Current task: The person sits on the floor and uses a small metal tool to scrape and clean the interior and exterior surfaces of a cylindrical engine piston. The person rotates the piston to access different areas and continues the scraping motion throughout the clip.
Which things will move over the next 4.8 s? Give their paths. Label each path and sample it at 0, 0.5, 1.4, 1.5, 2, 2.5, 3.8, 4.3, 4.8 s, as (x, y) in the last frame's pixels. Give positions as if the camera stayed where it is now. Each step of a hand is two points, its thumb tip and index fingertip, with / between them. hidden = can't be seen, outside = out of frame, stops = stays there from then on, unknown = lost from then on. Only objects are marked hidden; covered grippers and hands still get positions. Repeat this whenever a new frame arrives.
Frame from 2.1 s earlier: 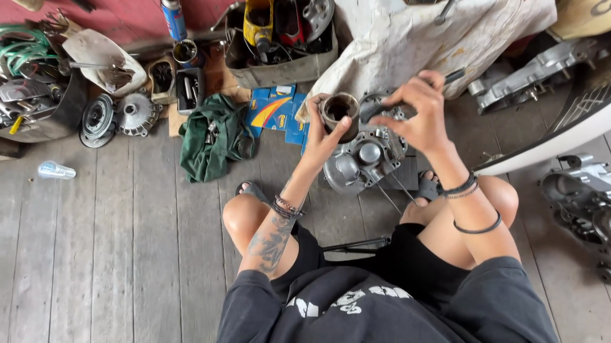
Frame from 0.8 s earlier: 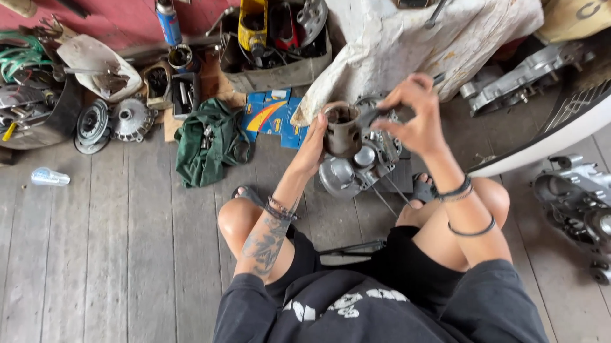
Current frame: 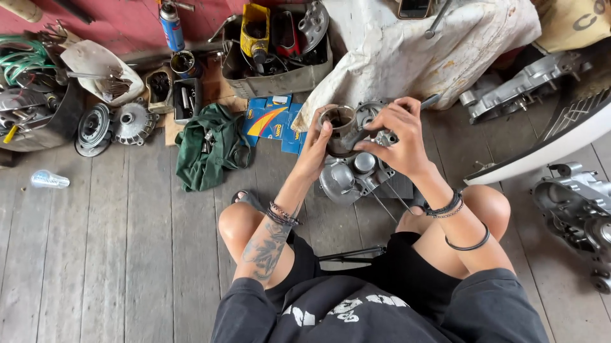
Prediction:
metal engine piston: (339, 130) (331, 123) (327, 119) (323, 120) (346, 169) (334, 169) (336, 141) (326, 131) (333, 131)
small dark-handled wire brush: (387, 124) (384, 125) (382, 123) (406, 111) (406, 171) (395, 204) (366, 170) (370, 125) (365, 139)
left hand: (328, 121)/(338, 104) (334, 118)/(316, 95) (333, 124)/(320, 98) (323, 112)/(306, 104) (320, 156)/(347, 150) (330, 174)/(320, 144) (333, 129)/(314, 119) (315, 103)/(312, 110) (327, 105)/(338, 107)
right hand: (351, 148)/(368, 130) (343, 155)/(362, 138) (345, 140)/(364, 127) (365, 121)/(384, 111) (395, 174)/(394, 155) (377, 197)/(372, 190) (354, 169)/(356, 165) (357, 128)/(357, 122) (357, 143)/(356, 139)

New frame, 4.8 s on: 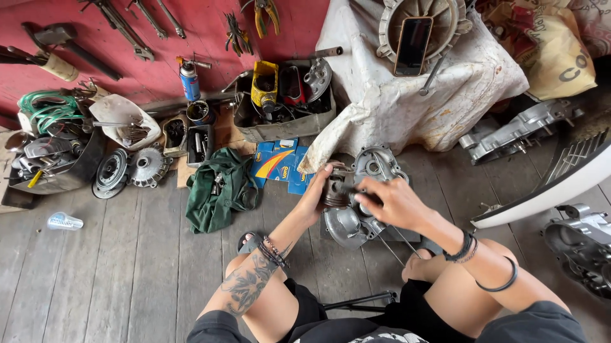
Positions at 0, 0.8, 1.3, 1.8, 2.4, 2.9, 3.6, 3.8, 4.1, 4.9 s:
small dark-handled wire brush: (368, 196) (370, 189) (373, 201) (364, 204) (382, 191) (380, 190) (389, 172) (388, 174) (390, 167) (391, 160)
left hand: (332, 164)/(342, 163) (327, 164)/(340, 164) (329, 163)/(341, 160) (330, 163)/(340, 158) (328, 165)/(347, 165) (329, 164)/(343, 166) (341, 181)/(329, 172) (341, 179)/(330, 167) (343, 180)/(330, 165) (345, 179)/(333, 160)
right hand: (361, 200)/(360, 196) (359, 192)/(361, 189) (365, 202)/(366, 201) (358, 204)/(358, 204) (373, 190)/(375, 189) (371, 191)/(372, 192) (368, 183)/(372, 173) (365, 189)/(370, 176) (369, 179)/(375, 167) (366, 176)/(374, 162)

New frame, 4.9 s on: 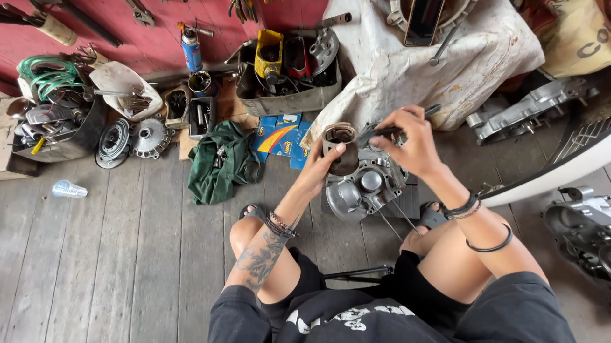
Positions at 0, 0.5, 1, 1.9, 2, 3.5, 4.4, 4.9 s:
metal engine piston: (341, 149) (338, 149) (340, 151) (334, 166) (334, 170) (339, 154) (339, 147) (347, 148)
small dark-handled wire brush: (394, 127) (394, 128) (386, 131) (382, 140) (377, 142) (382, 139) (389, 134) (391, 143)
left hand: (346, 146)/(336, 128) (344, 144)/(331, 128) (330, 146)/(334, 136) (313, 159)/(355, 124) (311, 167)/(358, 128) (338, 147)/(351, 121) (339, 144)/(339, 122) (341, 140)/(345, 121)
right hand: (368, 143)/(377, 129) (367, 142)/(377, 131) (365, 145)/(372, 133) (365, 154)/(366, 141) (366, 156)/(366, 142) (364, 161)/(369, 141) (368, 144)/(376, 136) (365, 156)/(378, 145)

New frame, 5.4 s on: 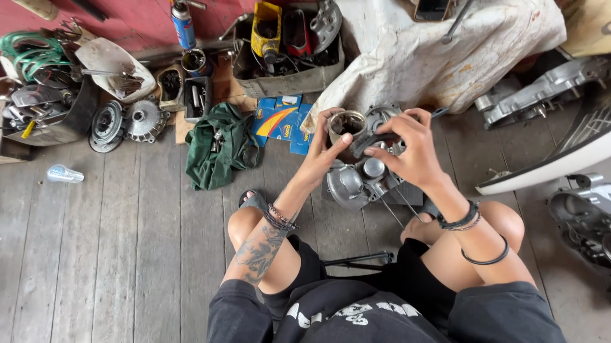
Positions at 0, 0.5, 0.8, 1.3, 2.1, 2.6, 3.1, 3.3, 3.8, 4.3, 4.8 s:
metal engine piston: (348, 134) (347, 137) (344, 132) (342, 132) (338, 131) stops
small dark-handled wire brush: (393, 132) (396, 132) (387, 141) (378, 142) (372, 148) (377, 139) (378, 137) (369, 155) (366, 160) (373, 141) (369, 146)
left hand: (347, 134)/(340, 110) (348, 130)/(347, 104) (350, 131)/(343, 106) (330, 125)/(329, 116) (344, 116)/(324, 101) (339, 125)/(330, 106) (340, 126)/(329, 106) (342, 127)/(334, 106) (343, 128)/(336, 107) (339, 127)/(331, 107) (338, 129)/(331, 110)
right hand: (362, 153)/(377, 135) (367, 146)/(383, 134) (360, 155)/(370, 140) (369, 146)/(373, 141) (358, 152)/(364, 150) (364, 141)/(369, 141) (369, 134)/(374, 139) (354, 156)/(359, 155) (351, 156)/(358, 156) (362, 143)/(367, 146) (359, 146)/(362, 151)

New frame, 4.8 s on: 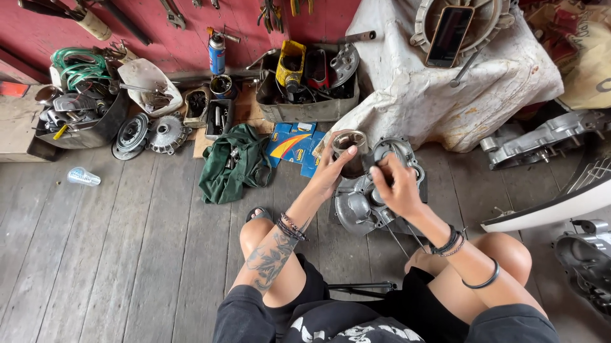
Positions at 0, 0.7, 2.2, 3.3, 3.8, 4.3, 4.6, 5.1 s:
metal engine piston: (350, 154) (354, 158) (366, 156) (386, 126) (403, 109) (383, 98) (384, 116) (393, 124)
small dark-handled wire brush: (382, 170) (388, 170) (438, 149) (417, 132) (489, 89) (481, 98) (459, 117) (482, 126)
left hand: (355, 151)/(349, 135) (358, 146)/(356, 134) (358, 140)/(359, 151) (390, 114)/(377, 112) (382, 81)/(415, 89) (364, 70)/(392, 54) (375, 93)/(391, 75) (381, 96)/(403, 88)
right hand: (372, 168)/(375, 173) (382, 169)/(384, 172) (442, 142)/(421, 137) (418, 136)/(409, 125) (496, 80)/(479, 72) (465, 111)/(458, 90) (439, 125)/(444, 122) (454, 150)/(458, 116)

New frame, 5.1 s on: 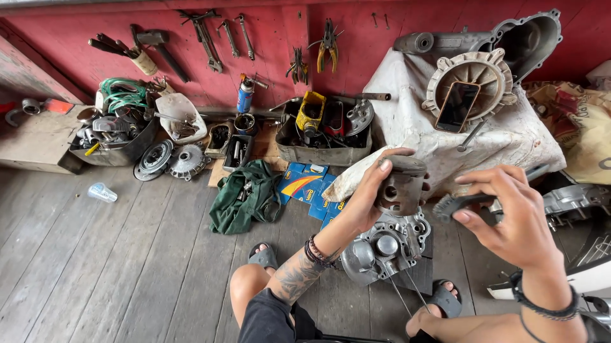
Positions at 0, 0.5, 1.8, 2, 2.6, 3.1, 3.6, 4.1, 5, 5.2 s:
small dark-handled wire brush: (482, 197) (455, 195) (460, 188) (455, 190) (456, 186) (456, 189) (467, 191) (462, 192) (472, 183) (468, 201)
left hand: (393, 161)/(413, 155) (406, 175)/(412, 157) (396, 177)/(402, 159) (391, 178)/(395, 158) (392, 176)/(396, 155) (386, 173)/(384, 144) (397, 183)/(395, 150) (403, 205)/(397, 150) (415, 212)/(410, 171) (409, 216)/(413, 174)
right hand: (456, 215)/(461, 184) (427, 211)/(437, 187) (433, 198)/(450, 181) (429, 197)/(446, 178) (430, 196)/(446, 179) (415, 202)/(439, 183) (425, 201)/(455, 184) (425, 208)/(448, 180) (431, 197)/(457, 183) (426, 218)/(447, 197)

